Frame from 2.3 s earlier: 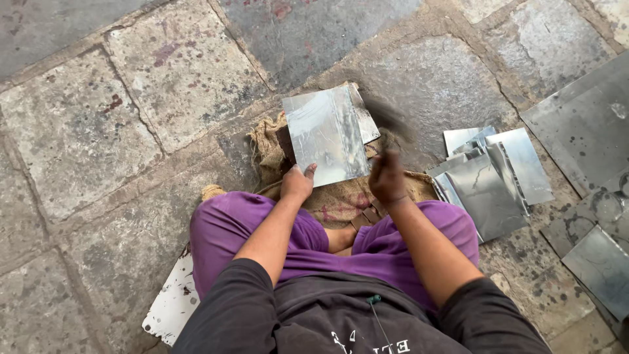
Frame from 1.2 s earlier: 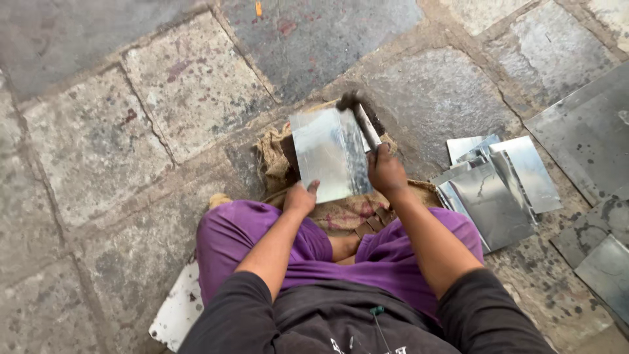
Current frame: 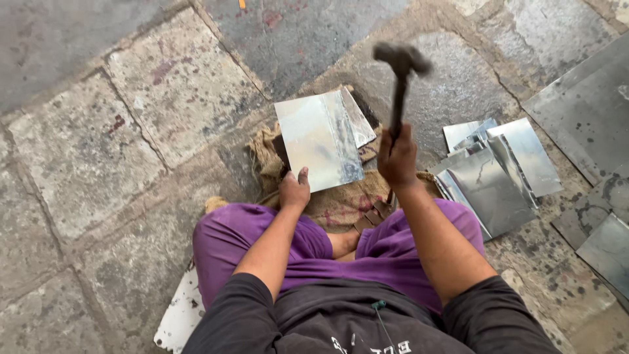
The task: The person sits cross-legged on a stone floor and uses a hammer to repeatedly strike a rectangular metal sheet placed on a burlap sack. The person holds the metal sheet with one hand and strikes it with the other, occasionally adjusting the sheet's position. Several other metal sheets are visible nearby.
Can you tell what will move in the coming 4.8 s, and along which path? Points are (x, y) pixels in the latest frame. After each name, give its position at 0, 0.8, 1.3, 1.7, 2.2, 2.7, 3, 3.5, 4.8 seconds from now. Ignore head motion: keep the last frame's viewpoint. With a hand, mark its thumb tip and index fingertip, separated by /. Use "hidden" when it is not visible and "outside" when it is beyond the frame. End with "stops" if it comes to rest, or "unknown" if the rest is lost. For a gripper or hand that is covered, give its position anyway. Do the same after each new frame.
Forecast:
metal hammer: (400, 87) (368, 103) (388, 130) (370, 145) (380, 145) (390, 149) (406, 155) (425, 126) (403, 157)
flat rectangular metal sheet: (318, 141) (315, 133) (315, 133) (315, 130) (310, 129) (321, 135) (316, 138) (319, 133) (333, 149)
left hand: (305, 167)/(298, 179) (303, 162)/(295, 171) (301, 161)/(294, 172) (301, 156)/(294, 168) (292, 150)/(293, 151) (262, 145)/(283, 126) (285, 161)/(287, 173) (310, 166)/(293, 160) (316, 177)/(302, 166)
right hand: (386, 136)/(391, 138) (375, 148)/(381, 146) (384, 160)/(389, 159) (379, 175)/(388, 167) (383, 175)/(388, 177) (388, 178)/(389, 187) (397, 181)/(397, 189) (417, 169)/(418, 171) (383, 176)/(388, 176)

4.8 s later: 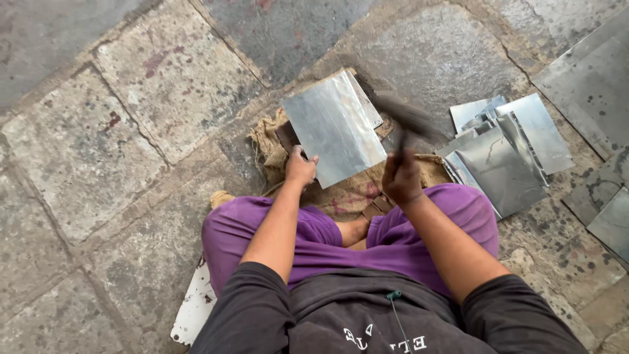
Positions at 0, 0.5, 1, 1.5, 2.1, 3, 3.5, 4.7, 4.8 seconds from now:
metal hammer: (405, 132) (384, 106) (356, 94) (394, 85) (377, 109) (369, 127) (416, 124) (353, 125) (371, 104)
flat rectangular metal sheet: (333, 129) (333, 137) (337, 143) (320, 138) (300, 128) (284, 104) (319, 126) (316, 119) (317, 120)
left hand: (317, 158)/(303, 148) (316, 166)/(305, 158) (313, 165)/(303, 159) (300, 164)/(293, 160) (285, 153)/(273, 148) (271, 130)/(262, 123) (278, 138)/(294, 131) (293, 142)/(288, 145) (293, 143)/(290, 146)
right hand: (385, 154)/(390, 153) (375, 137)/(381, 132) (363, 130)/(371, 125) (381, 119)/(387, 119) (384, 142)/(389, 139) (377, 160)/(382, 157) (398, 145)/(398, 151) (369, 164)/(373, 156) (377, 158)/(381, 151)

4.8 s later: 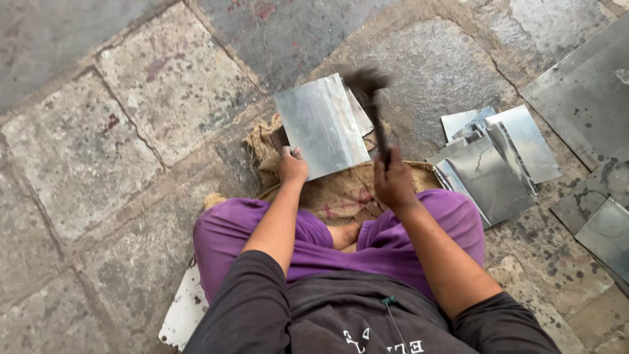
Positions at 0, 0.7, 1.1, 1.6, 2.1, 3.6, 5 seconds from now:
metal hammer: (374, 111) (381, 138) (377, 141) (372, 140) (382, 136) (354, 161) (354, 161)
flat rectangular metal sheet: (321, 127) (319, 134) (291, 133) (225, 111) stops
creased rectangular metal sheet: (488, 182) (488, 182) (488, 182) (488, 182) (488, 182) (542, 149) (311, 153)
left hand: (297, 149)/(294, 152) (291, 148)/(289, 153) (262, 144)/(271, 149) (277, 134)/(279, 140) (299, 186)/(293, 184) (322, 196)/(317, 191) (320, 180)/(322, 176)
right hand: (379, 165)/(383, 159) (374, 174)/(377, 168) (375, 169)/(379, 158) (373, 170)/(378, 154) (349, 170)/(361, 148) (545, 181)/(539, 185) (397, 177)/(403, 163)

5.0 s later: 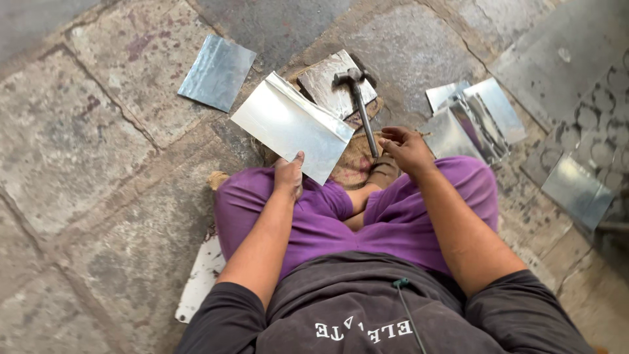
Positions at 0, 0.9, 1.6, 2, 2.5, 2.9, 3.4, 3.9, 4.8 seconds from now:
metal hammer: (361, 104) (429, 70) (387, 98) (534, 160) (498, 100) (357, 132) (432, 164) (530, 144) (342, 139)
creased rectangular metal sheet: (293, 126) (285, 102) (287, 100) (290, 99) (289, 98) (290, 103) stops
left hand: (303, 153)/(304, 151) (272, 117)/(255, 125) (274, 109)/(259, 119) (277, 109)/(263, 121) (276, 110)/(261, 121) (277, 110)/(262, 123) (280, 114)/(265, 125) stops
right hand: (382, 140)/(384, 129) (405, 139)/(407, 137) (382, 145)/(376, 146) (466, 127)/(446, 130) (451, 105)/(436, 120) (364, 159)/(364, 159) (382, 150)/(377, 141) (446, 126)/(431, 128) (359, 155)/(361, 160)

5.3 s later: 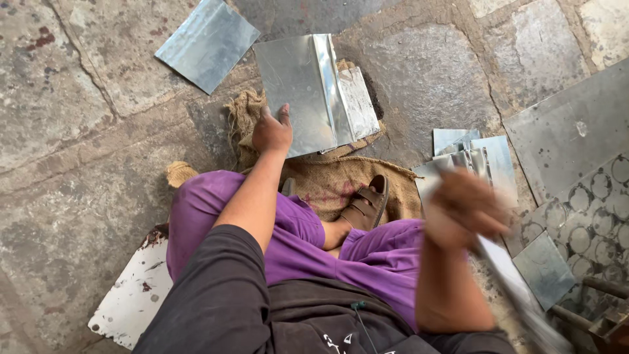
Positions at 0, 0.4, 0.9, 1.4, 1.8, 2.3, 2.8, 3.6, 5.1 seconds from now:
metal hammer: (506, 275) (534, 151) (364, 126) (385, 165) (566, 213) (403, 106) (347, 150) (348, 126) (478, 105)
creased rectangular metal sheet: (303, 94) (302, 94) (302, 99) (304, 102) (305, 105) (303, 109) (306, 112) (307, 110) (301, 104)
left hand: (286, 105)/(267, 111) (286, 108)/(268, 116) (283, 108)/(267, 115) (284, 114)/(270, 123) (285, 113)/(266, 116) (283, 119)/(267, 126) (287, 121)/(271, 127) (284, 120)/(270, 127) (280, 113)/(268, 120)
right hand: (405, 177)/(404, 179) (480, 172)/(472, 177) (359, 169)/(360, 172) (366, 169)/(363, 165) (463, 186)/(452, 175) (382, 149)/(388, 158) (361, 174)/(357, 181) (362, 169)/(352, 188) (438, 157)/(416, 166)

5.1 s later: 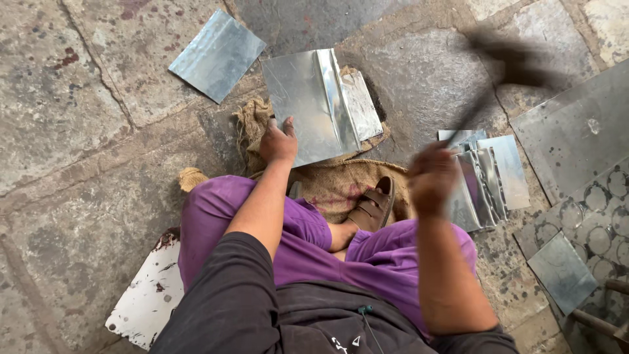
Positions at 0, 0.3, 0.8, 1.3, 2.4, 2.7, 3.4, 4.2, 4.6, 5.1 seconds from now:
metal hammer: (486, 96) (487, 230) (542, 210) (395, 143) (387, 164) (415, 124) (454, 121) (563, 217) (357, 130) (441, 213)
creased rectangular metal sheet: (310, 107) (310, 104) (309, 105) (308, 107) (322, 118) (317, 124) (313, 118) stops
left hand: (290, 117)/(278, 125) (289, 115)/(277, 124) (288, 113)/(275, 120) (288, 114)/(277, 124) (310, 135)/(284, 131) (306, 135)/(279, 129) (302, 135)/(278, 132) stops
right hand: (448, 152)/(425, 162) (416, 180)/(403, 166) (484, 213)/(451, 183) (402, 178)/(391, 191) (366, 174)/(367, 176) (386, 161)/(383, 164) (406, 175)/(406, 170) (498, 180)/(490, 165) (355, 171)/(358, 181) (414, 166)/(409, 161)

